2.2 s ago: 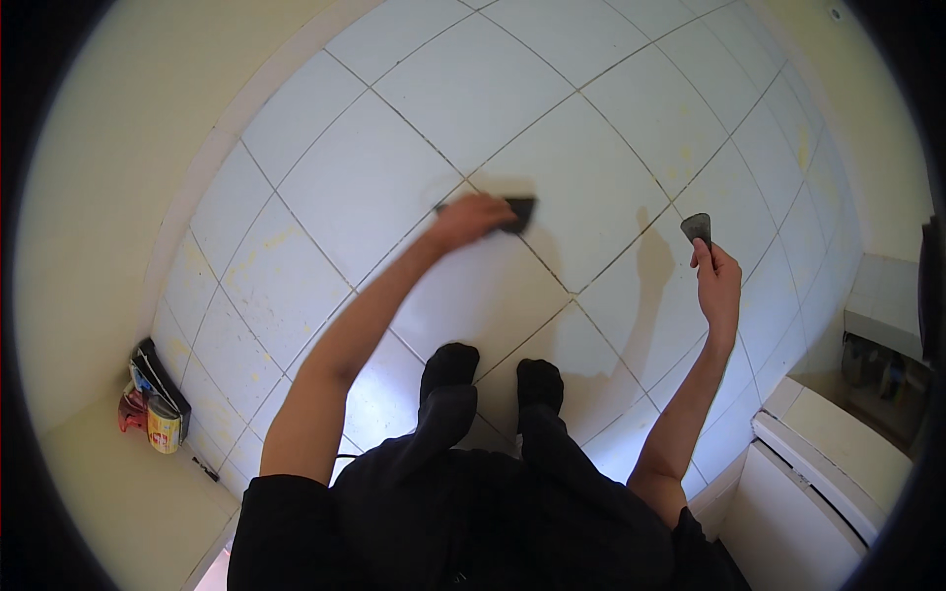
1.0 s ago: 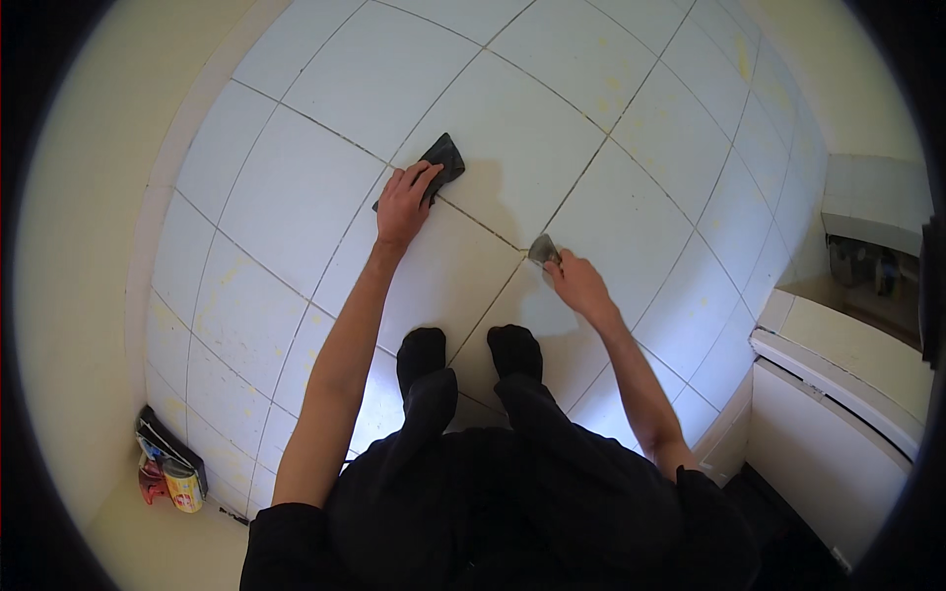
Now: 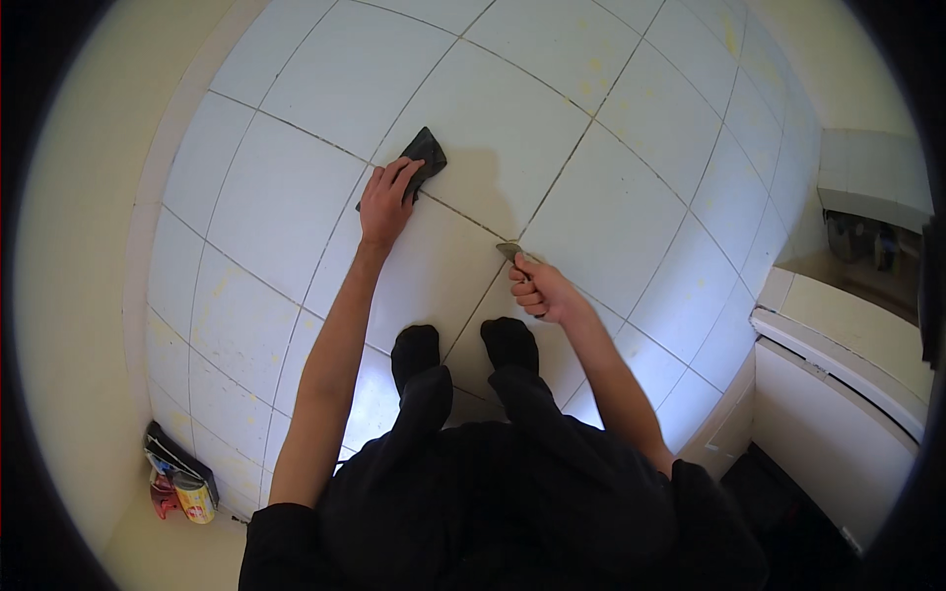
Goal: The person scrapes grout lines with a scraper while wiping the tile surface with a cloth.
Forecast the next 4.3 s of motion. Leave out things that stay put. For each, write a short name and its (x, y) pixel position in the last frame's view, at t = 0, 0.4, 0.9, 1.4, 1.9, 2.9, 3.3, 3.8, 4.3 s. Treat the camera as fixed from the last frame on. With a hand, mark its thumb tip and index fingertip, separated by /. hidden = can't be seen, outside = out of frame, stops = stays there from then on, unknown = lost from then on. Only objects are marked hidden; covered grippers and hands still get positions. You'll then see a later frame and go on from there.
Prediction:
dark gray cloth: (414, 165) (417, 166) (421, 167) (542, 269) (505, 213) (603, 307) (641, 131) (583, 301) (590, 164)
metal scraper: (513, 257) (519, 259) (587, 224) (584, 207) (511, 245) (618, 310) (725, 370) (729, 349) (726, 442)
right hand: (520, 250)/(522, 275) (526, 252)/(537, 275) (592, 227)/(585, 253) (590, 229)/(587, 218) (514, 251)/(513, 254) (619, 327)/(630, 319) (715, 378)/(715, 376) (721, 362)/(722, 358) (733, 444)/(726, 425)

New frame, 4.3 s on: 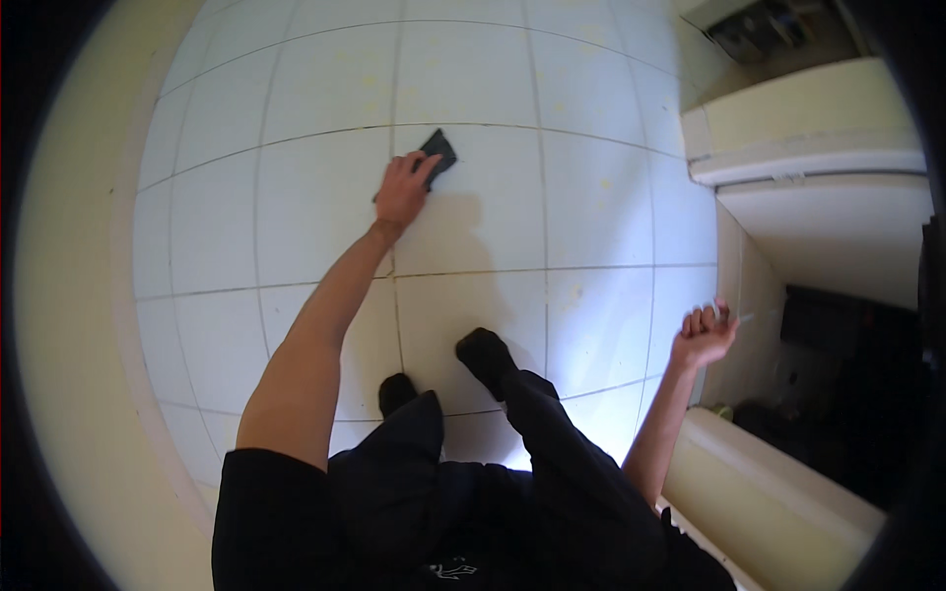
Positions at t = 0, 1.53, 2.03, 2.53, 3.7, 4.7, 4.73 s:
dark gray cloth: (424, 163) (610, 346) (596, 50) (456, 137) (446, 267) (455, 268) (454, 268)
metal scraper: (732, 321) (705, 300) (695, 332) (668, 278) (611, 300) (575, 347) (574, 347)
left hand: (423, 186)/(440, 158) (609, 352)/(624, 354) (605, 32)/(601, 22) (441, 143)/(454, 144) (451, 287)/(459, 260) (468, 283)/(477, 259) (468, 282)/(477, 258)
right hand: (741, 318)/(720, 303) (704, 309)/(696, 313) (695, 339)/(689, 345) (670, 293)/(672, 289) (614, 313)/(620, 308) (585, 360)/(589, 354) (584, 361)/(588, 355)

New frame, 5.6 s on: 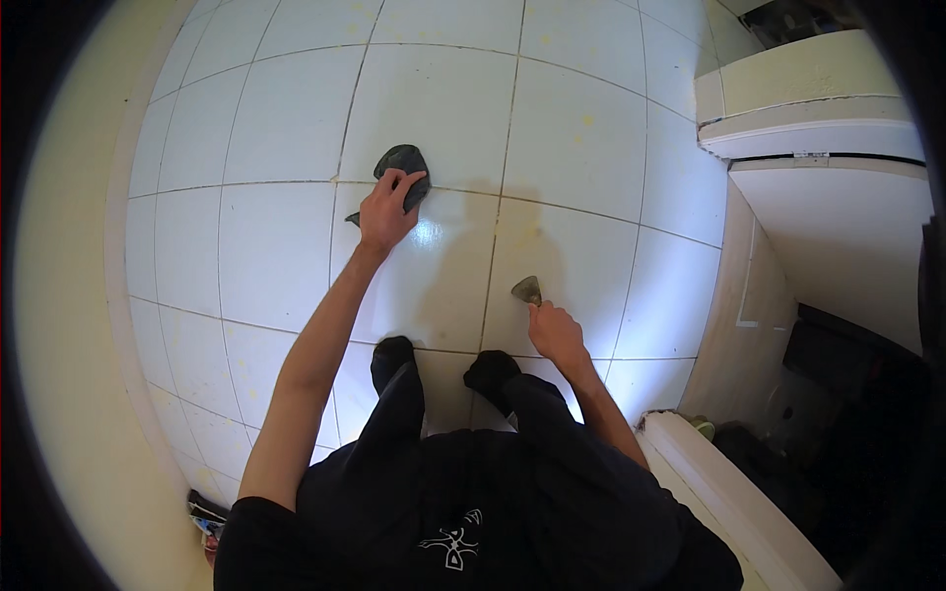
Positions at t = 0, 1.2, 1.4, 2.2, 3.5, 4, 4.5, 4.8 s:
dark gray cloth: (398, 180) (400, 179) (401, 178) (397, 178) (418, 183) stops
metal scraper: (531, 295) (521, 286) (521, 285) (518, 271) stops
right hand: (532, 307)/(544, 316) (517, 298)/(529, 308) (520, 297)/(530, 309) (522, 283)/(529, 295) (516, 292)/(527, 302) stops

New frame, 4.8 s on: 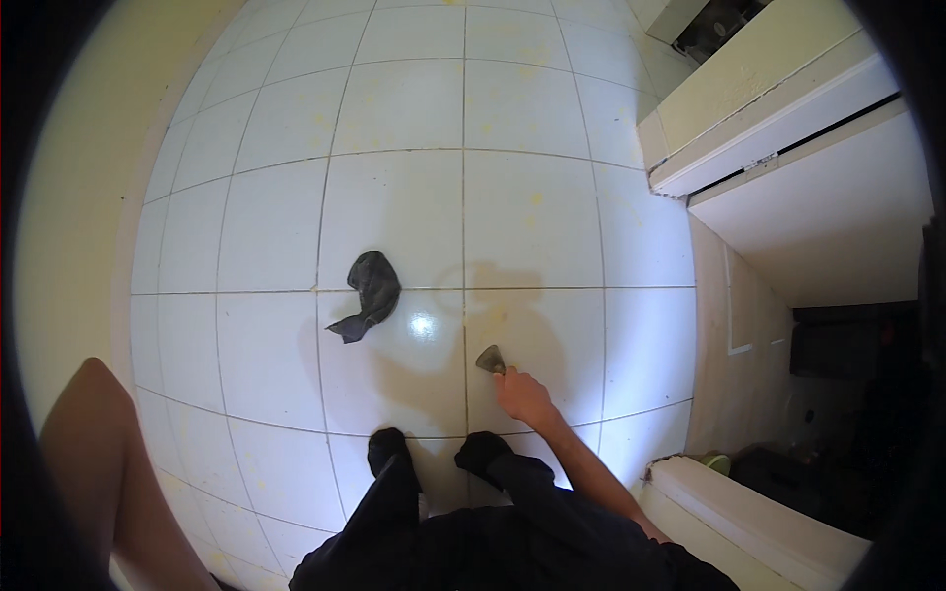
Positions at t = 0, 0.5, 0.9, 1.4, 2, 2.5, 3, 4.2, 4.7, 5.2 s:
dark gray cloth: (371, 295) (371, 295) (371, 295) (371, 295) (371, 295) (378, 290) (376, 287) (376, 273) stops
metal scraper: (495, 363) (492, 367) (494, 368) (508, 361) (499, 363) (489, 354) (494, 355) (497, 358) (498, 347) (495, 341)
right hand: (496, 379)/(508, 385) (494, 376)/(508, 383) (496, 378)/(509, 384) (518, 380)/(523, 369) (502, 390)/(498, 362) (499, 397)/(497, 357) (499, 392)/(501, 353) (507, 381)/(502, 348) stops

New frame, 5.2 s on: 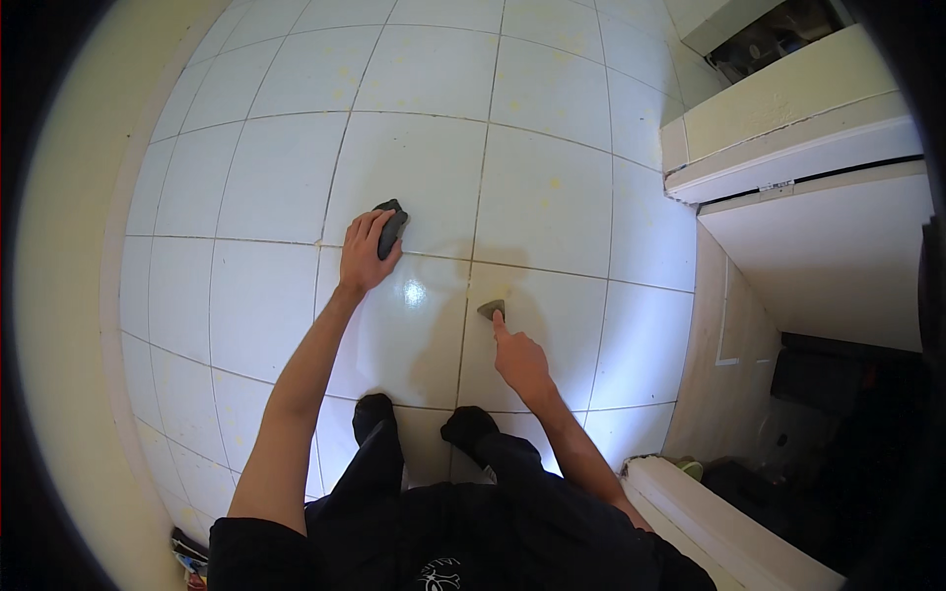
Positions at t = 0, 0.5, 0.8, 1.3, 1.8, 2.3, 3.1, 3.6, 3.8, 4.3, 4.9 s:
metal scraper: (495, 315) (495, 316) (500, 328) (505, 337) (508, 330) (509, 326) (533, 332) (520, 363) (523, 362) stops
right hand: (502, 349)/(500, 320) (505, 357)/(503, 323) (508, 356)/(505, 325) (515, 363)/(510, 330) (518, 354)/(514, 321) (517, 349)/(515, 320) (537, 356)/(542, 334) (522, 381)/(526, 394) (525, 376)/(530, 389) stops

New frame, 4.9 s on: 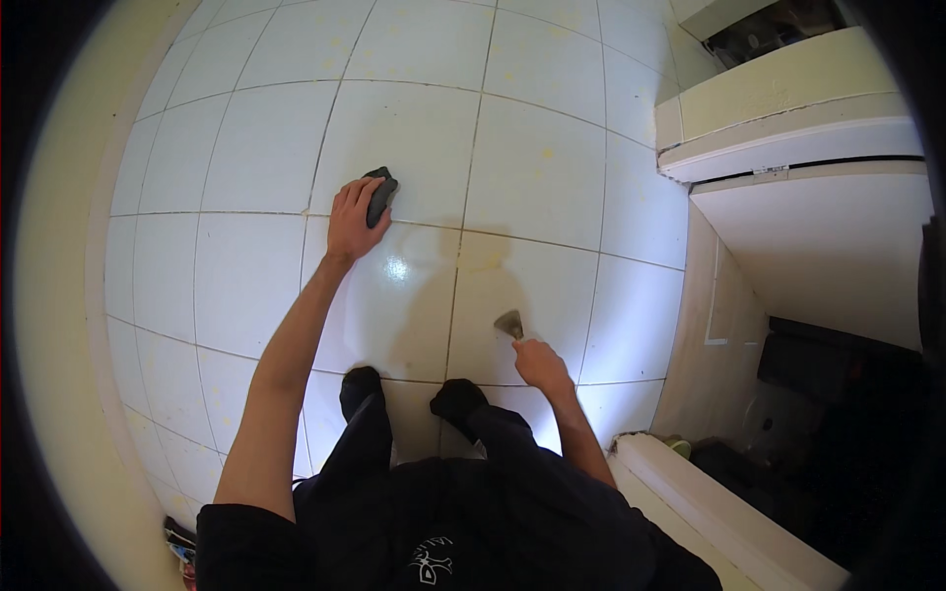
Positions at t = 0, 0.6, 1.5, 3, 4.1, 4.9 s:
dark gray cloth: (377, 197) (377, 197) (376, 198) (364, 168) hidden hidden
metal scraper: (513, 329) (529, 309) (520, 316) (504, 319) (476, 309) (468, 271)
left hand: (385, 212)/(381, 179) (385, 211)/(381, 179) (385, 213)/(380, 180) (369, 187)/(371, 154) unknown
right hand: (511, 346)/(518, 359) (538, 319)/(543, 335) (530, 326)/(535, 339) (510, 339)/(517, 328) (480, 329)/(482, 329) (465, 278)/(474, 295)

